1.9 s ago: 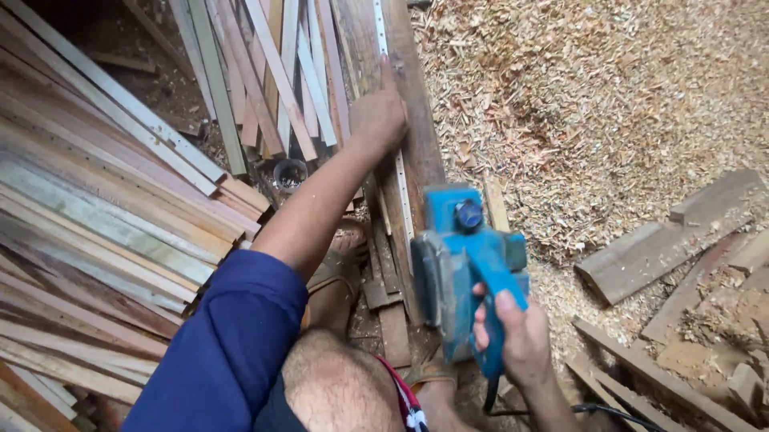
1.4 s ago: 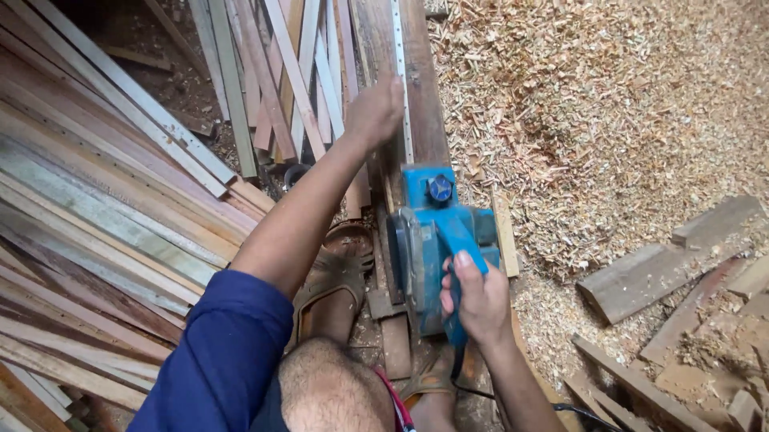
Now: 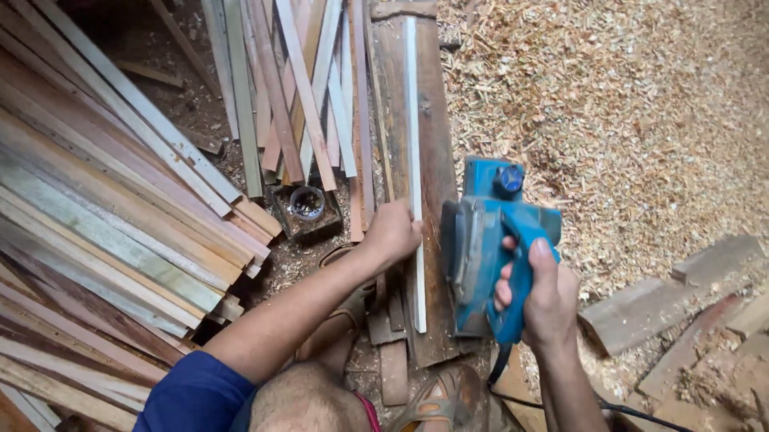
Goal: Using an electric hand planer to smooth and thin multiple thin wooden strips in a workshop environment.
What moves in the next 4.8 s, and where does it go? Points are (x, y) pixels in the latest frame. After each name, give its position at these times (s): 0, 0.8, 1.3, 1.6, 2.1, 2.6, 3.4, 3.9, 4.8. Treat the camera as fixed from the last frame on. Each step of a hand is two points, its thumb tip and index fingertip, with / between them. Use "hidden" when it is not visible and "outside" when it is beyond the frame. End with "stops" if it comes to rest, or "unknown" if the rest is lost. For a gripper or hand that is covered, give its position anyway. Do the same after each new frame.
blue electric hand planer: (499, 246) (444, 270) (399, 65) (389, 12) (490, 202) (396, 227) stops
pale wooden strip: (416, 174) (403, 169) (403, 169) (387, 170) (386, 188) (123, 142) outside outside outside
left hand: (413, 225)/(410, 228) (371, 146)/(372, 147) (348, 175)/(357, 168) (414, 239)/(398, 236) (389, 246)/(388, 238) (264, 221)/(260, 206) outside (80, 317)/(15, 358) (47, 331)/(12, 345)
right hand: (544, 243)/(507, 245) (470, 273)/(448, 288) (431, 7)/(417, 54) outside (574, 170)/(536, 180) (257, 266)/(257, 225) (145, 267)/(135, 236) (107, 347)/(92, 335) (76, 390)/(84, 328)

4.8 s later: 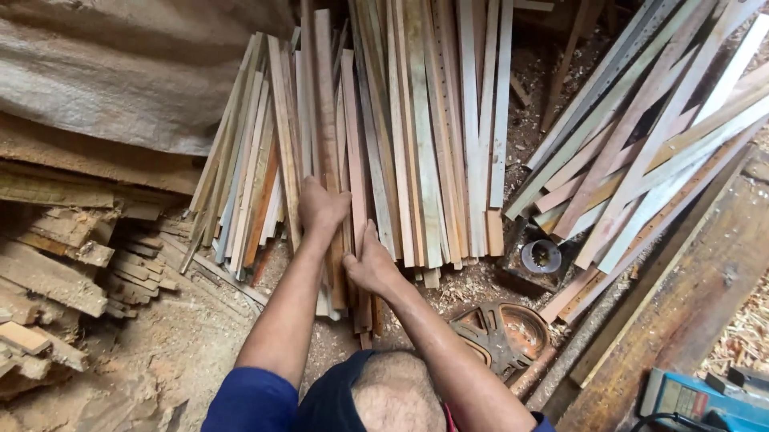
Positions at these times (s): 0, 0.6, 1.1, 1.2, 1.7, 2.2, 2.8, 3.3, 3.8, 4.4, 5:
bundle of brown and tan wooden strips: (327, 156) (666, 148) (704, 163) (645, 194) (645, 194) (645, 194) hidden hidden hidden hidden hidden
bundle of cream and grey wooden strips: hidden (308, 174) (308, 174) (308, 174) (293, 162) (299, 160) (694, 147) (637, 155) stops
bundle of reddish and tan wooden strips: hidden (357, 186) (357, 186) (357, 186) (357, 186) (357, 186) (357, 186) (342, 188) (342, 183) (314, 192) (591, 166)
left hand: (348, 199)/(324, 188) (577, 214)/(566, 156) (587, 225)/(584, 216) (468, 189)/(472, 185) (321, 213)/(288, 206) (318, 208)/(305, 187) (697, 225)/(653, 174) (361, 230)/(305, 214) (361, 242)/(317, 232) (345, 267)/(330, 248) (609, 244)/(574, 188)
right hand: (347, 255)/(372, 221) (515, 239)/(536, 211) (617, 227)/(648, 219) (548, 229)/(556, 218) (353, 267)/(355, 255) (323, 272)/(348, 225) (621, 246)/(623, 242) (513, 252)/(518, 238) (342, 311)/(367, 269) (323, 334)/(331, 299) (521, 290)/(532, 269)

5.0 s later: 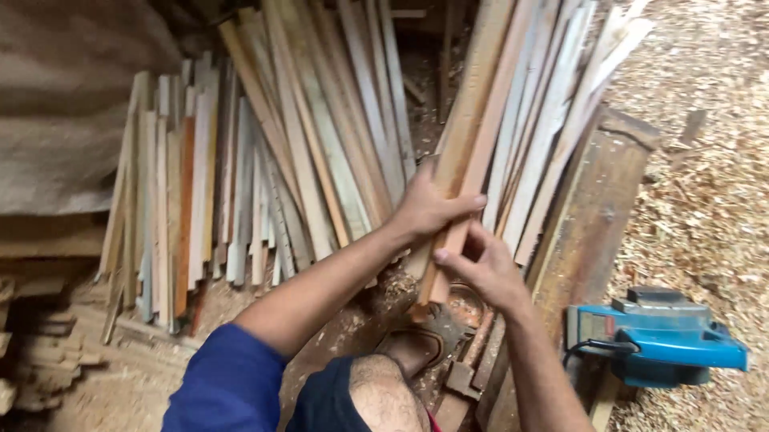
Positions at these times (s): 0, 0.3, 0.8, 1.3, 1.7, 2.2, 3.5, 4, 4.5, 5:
pale wooden strip: (370, 102) (370, 102) (388, 88) (485, 83) (538, 121) hidden hidden hidden hidden hidden
whitish wooden strip with holes: (398, 84) (398, 84) (412, 75) (476, 96) (523, 130) hidden hidden hidden hidden hidden
bundle of reddish and tan wooden strips: (471, 144) (548, 121) (543, 128) (543, 128) (543, 128) hidden hidden hidden hidden hidden
bunch of orange and cream drilled strips: hidden hidden hidden hidden hidden (577, 141) (561, 147) (556, 163) (540, 155) (541, 173)
left hand: (489, 204)/(459, 164) (538, 186)/(509, 174) (406, 92)/(397, 91) (484, 104)/(468, 99) (505, 153)/(500, 153) (504, 147)/(500, 151) (510, 156)/(488, 135) (502, 179)/(490, 167) (503, 196)/(505, 185) (530, 216)/(521, 202)
right hand: (433, 263)/(441, 243) (510, 214)/(520, 193) (483, 185)/(485, 170) (484, 181)/(501, 167) (526, 210)/(527, 202) (557, 227)/(547, 223) (530, 249)/(542, 244) (537, 255)/(522, 248) (517, 257)/(526, 258) (496, 277)/(504, 259)

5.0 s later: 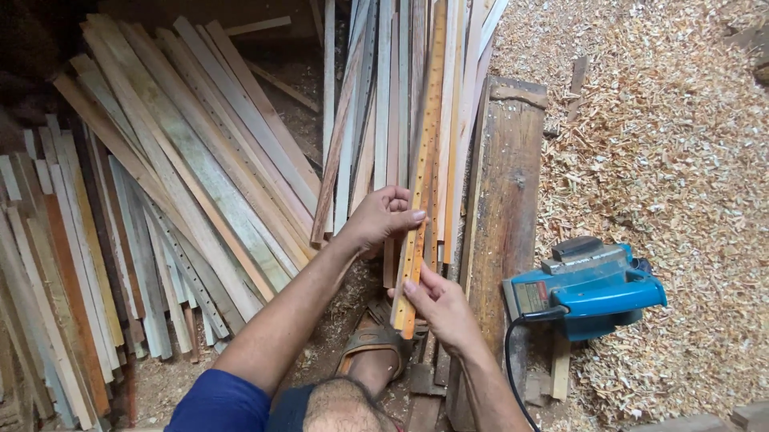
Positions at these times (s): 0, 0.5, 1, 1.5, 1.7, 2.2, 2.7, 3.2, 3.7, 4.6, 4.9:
blue electric hand planer: (586, 290) (586, 290) (586, 290) (586, 290) (586, 290) (586, 290) (586, 290) (590, 287) (549, 378) (504, 430) (513, 353)
bunch of orange and cream drilled strips: (423, 168) (443, 167) (449, 181) (431, 179) (439, 191) (464, 234) (503, 230) (526, 231) (526, 234) (524, 250) (526, 237)
left hand: (422, 215)/(415, 200) (433, 198)/(422, 190) (391, 192)/(384, 186) (409, 268)/(413, 249) (424, 229)/(418, 221) (472, 241)/(460, 230) (501, 271)/(493, 218) (529, 232)/(511, 202) (526, 202)/(518, 169) (533, 201)/(523, 163) (535, 197)/(522, 162)
right hand: (407, 285)/(416, 260) (419, 281)/(423, 269) (441, 281)/(442, 270) (420, 283)/(425, 264) (417, 300)/(424, 281) (431, 346)/(430, 327) (467, 353)/(496, 330) (679, 280)/(637, 280) (588, 407)/(556, 401) outside (545, 376)/(520, 390)

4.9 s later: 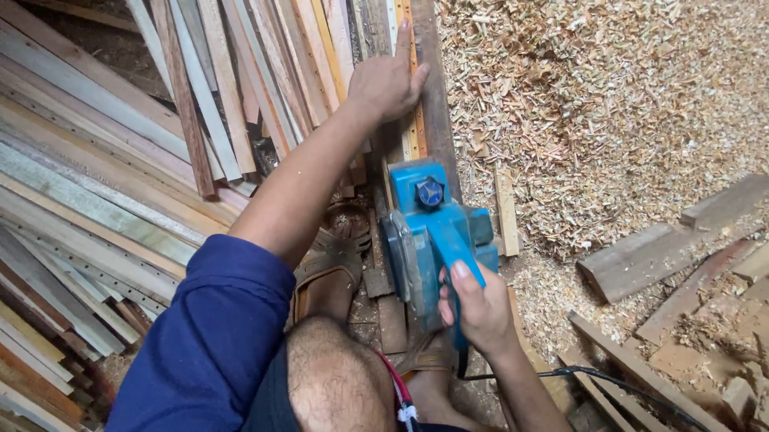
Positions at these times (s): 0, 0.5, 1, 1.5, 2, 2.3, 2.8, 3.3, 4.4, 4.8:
blue electric hand planer: (437, 246) (426, 90) (452, 312) (434, 197) outside (409, 42) outside (494, 166) (467, 293) (450, 213)
bunch of orange and cream drilled strips: (410, 120) (429, 216) (419, 127) (407, 77) (400, 121) (400, 121) (400, 121) (407, 110) (422, 114) (415, 102)
left hand: (425, 63)/(400, 21) (340, 18)/(341, 28) (401, 85)/(422, 53) (374, 70)/(407, 23) (305, 43)/outside (301, 45)/outside (294, 35)/outside (422, 98)/(383, 61) (415, 81)/(435, 66) (419, 84)/(432, 80)
right hand: (459, 266)/(441, 285) (455, 43)/(434, 87) (477, 353)/(460, 353) (460, 185)/(441, 213) outside outside/(417, 35) outside (567, 111)/(519, 141) (496, 332)/(479, 335) (470, 219)/(447, 231)

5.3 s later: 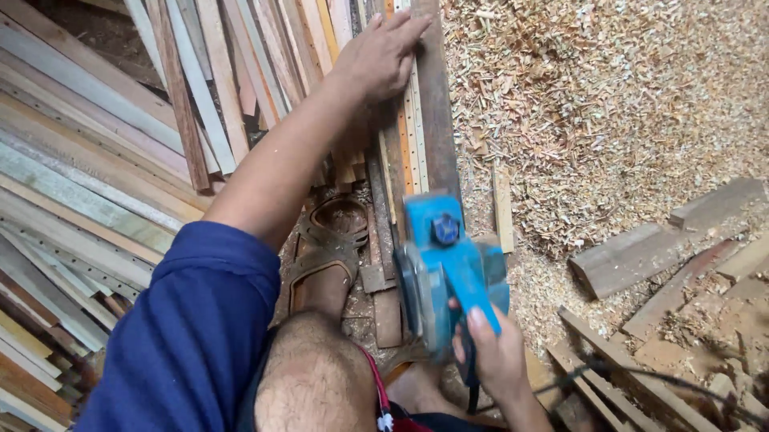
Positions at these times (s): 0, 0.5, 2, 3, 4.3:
blue electric hand planer: (451, 278) (437, 232) (433, 228) outside outside
bunch of orange and cream drilled strips: (408, 120) (402, 100) (403, 90) (371, 96) (371, 96)
left hand: (407, 48)/(427, 12) (409, 32)/(419, 9) (389, 9)/outside (270, 10)/outside (302, 63)/(310, 33)
right hand: (474, 312)/(449, 306) (458, 254)/(440, 269) (454, 257)/(437, 269) outside outside

